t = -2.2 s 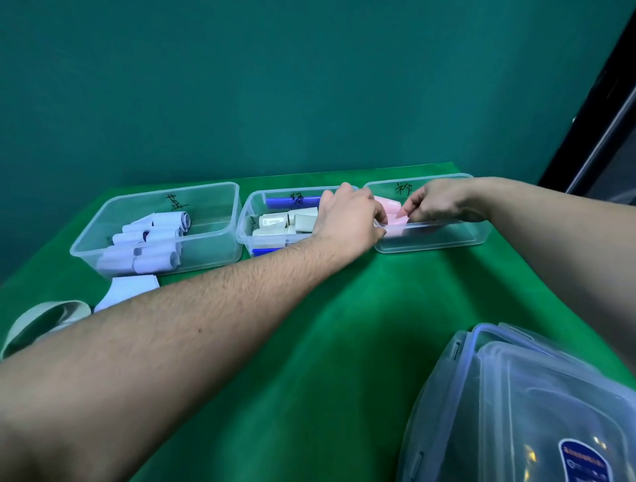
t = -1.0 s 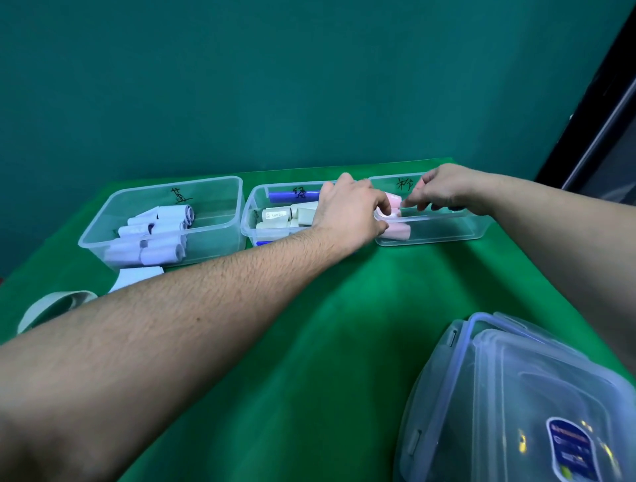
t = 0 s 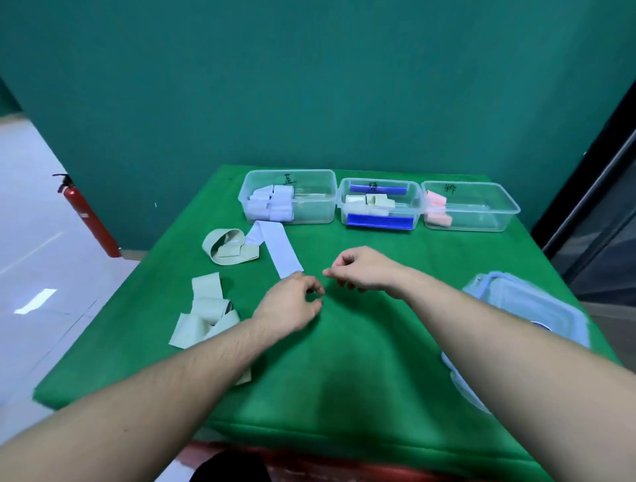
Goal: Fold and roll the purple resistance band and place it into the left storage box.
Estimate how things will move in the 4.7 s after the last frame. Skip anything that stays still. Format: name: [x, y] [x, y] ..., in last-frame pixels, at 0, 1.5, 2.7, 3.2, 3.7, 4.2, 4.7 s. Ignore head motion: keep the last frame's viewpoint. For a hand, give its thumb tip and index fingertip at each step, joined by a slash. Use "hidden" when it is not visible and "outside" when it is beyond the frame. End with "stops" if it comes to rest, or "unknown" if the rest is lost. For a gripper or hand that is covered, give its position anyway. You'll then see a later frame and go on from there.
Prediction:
purple resistance band: [277, 245] [357, 314] [350, 323] [359, 334] [362, 341] stops
left hand: [319, 301]/[322, 293] [368, 346]/[374, 342] [351, 370]/[357, 368] [362, 394]/[370, 393] [362, 420]/[367, 421] [364, 427]/[362, 410] [360, 427]/[363, 416]
right hand: [323, 273]/[333, 276] [373, 371]/[365, 344] [384, 336]/[356, 328] [379, 405]/[370, 388] [376, 419]/[372, 413] [376, 414]/[371, 407] [373, 424]/[368, 412]

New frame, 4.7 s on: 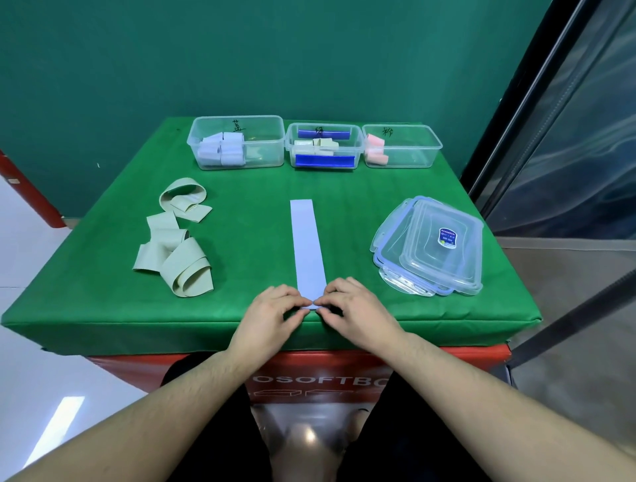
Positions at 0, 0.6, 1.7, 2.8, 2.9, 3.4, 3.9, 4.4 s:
left hand: [307, 312]/[309, 304] [310, 304]/[312, 302] [308, 305]/[309, 300] [306, 298]/[308, 293] [305, 297]/[307, 292] [304, 297]/[307, 288] [307, 295]/[306, 286] [306, 300]/[308, 295]
right hand: [316, 308]/[313, 302] [316, 302]/[316, 298] [317, 303]/[317, 297] [319, 295]/[317, 291] [320, 295]/[319, 291] [318, 293]/[319, 285] [321, 293]/[321, 284] [321, 300]/[319, 293]

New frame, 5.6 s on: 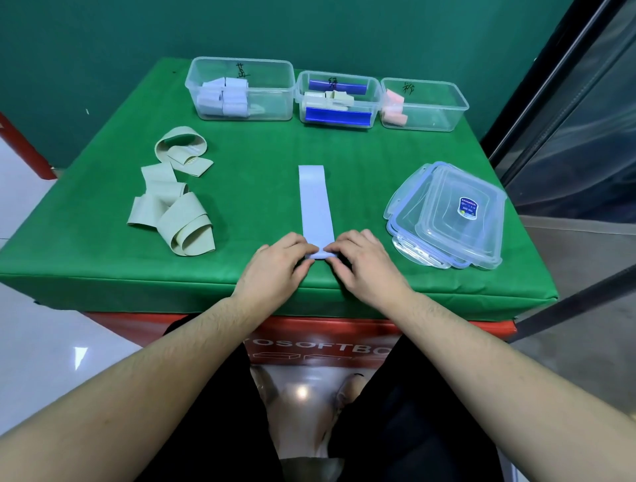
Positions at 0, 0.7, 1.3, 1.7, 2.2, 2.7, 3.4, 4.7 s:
purple resistance band: [316, 213] [316, 211] [317, 214] [319, 228] [319, 226] [319, 224] [318, 220] [320, 235]
right hand: [328, 257]/[329, 250] [331, 251]/[328, 241] [327, 252]/[326, 244] [331, 270]/[329, 258] [329, 264]/[325, 256] [330, 261]/[326, 250] [329, 254]/[325, 242] [328, 268]/[326, 255]

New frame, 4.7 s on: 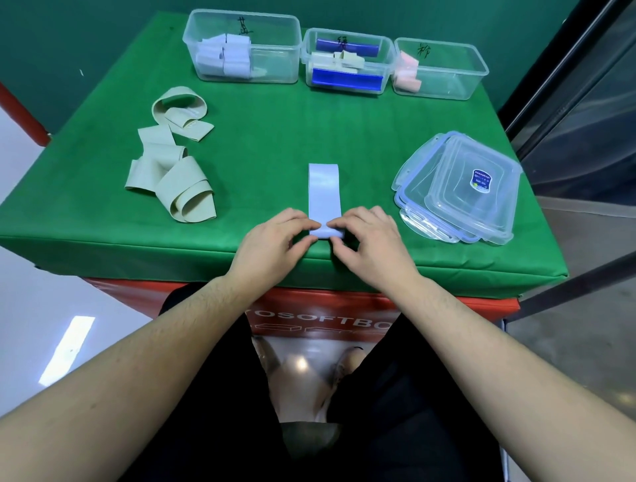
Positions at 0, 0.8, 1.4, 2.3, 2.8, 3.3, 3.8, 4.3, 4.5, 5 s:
left hand: [314, 235]/[316, 224] [313, 225]/[318, 215] [309, 219]/[315, 208] [317, 224]/[317, 211] [318, 232]/[319, 219] [315, 225]/[319, 212] [313, 220]/[319, 207] [317, 219]/[320, 203] [318, 219]/[319, 198] [316, 226]/[318, 213]
right hand: [333, 239]/[330, 225] [332, 233]/[330, 219] [333, 227]/[331, 214] [335, 226]/[331, 213] [335, 237]/[331, 219] [332, 231]/[328, 213] [332, 225]/[328, 209] [333, 222]/[328, 205] [335, 223]/[330, 204] [334, 228]/[330, 213]

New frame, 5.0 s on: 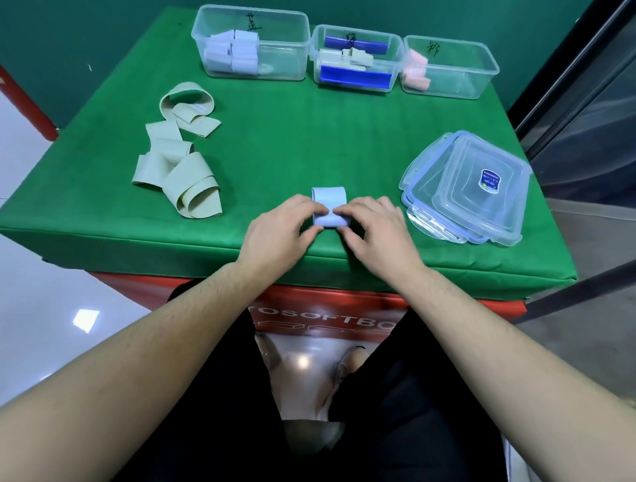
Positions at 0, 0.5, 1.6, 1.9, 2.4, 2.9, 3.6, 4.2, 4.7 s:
purple resistance band: [330, 209] [330, 221] [329, 213] [331, 211] [332, 217] [335, 223] [337, 217] [338, 204] [348, 184]
left hand: [322, 224]/[324, 211] [322, 235]/[324, 222] [317, 220]/[323, 207] [322, 221]/[326, 204] [328, 224]/[329, 209] [327, 229]/[331, 214] [327, 222]/[333, 204] [329, 211]/[334, 190] [328, 176]/[337, 174]
right hand: [341, 226]/[336, 212] [340, 240]/[337, 221] [338, 225]/[336, 207] [337, 221]/[335, 205] [339, 226]/[337, 208] [345, 233]/[342, 214] [344, 227]/[342, 207] [345, 211]/[342, 191] [337, 178]/[343, 173]

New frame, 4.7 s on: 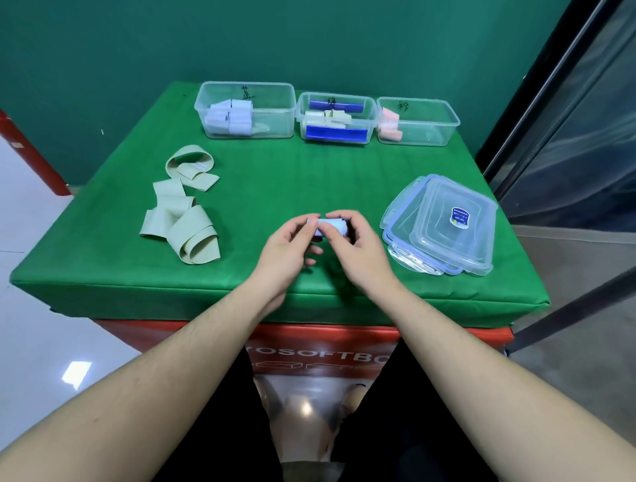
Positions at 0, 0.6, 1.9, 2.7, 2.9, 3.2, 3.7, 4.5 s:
purple resistance band: [331, 228] [306, 211] [253, 109] [258, 110] stops
left hand: [313, 222]/[321, 220] [300, 204]/[312, 217] [246, 108]/[244, 99] [223, 113]/[240, 108] [223, 113]/[240, 107] [223, 115]/[241, 110] [224, 113]/[241, 108] [229, 109]/[240, 101]
right hand: [320, 223]/[325, 219] [306, 224]/[304, 197] [248, 109]/[250, 108] [253, 111]/[261, 110] [252, 111]/[258, 109] [253, 110]/[264, 110] [253, 110]/[258, 107] [259, 111]/[261, 104]

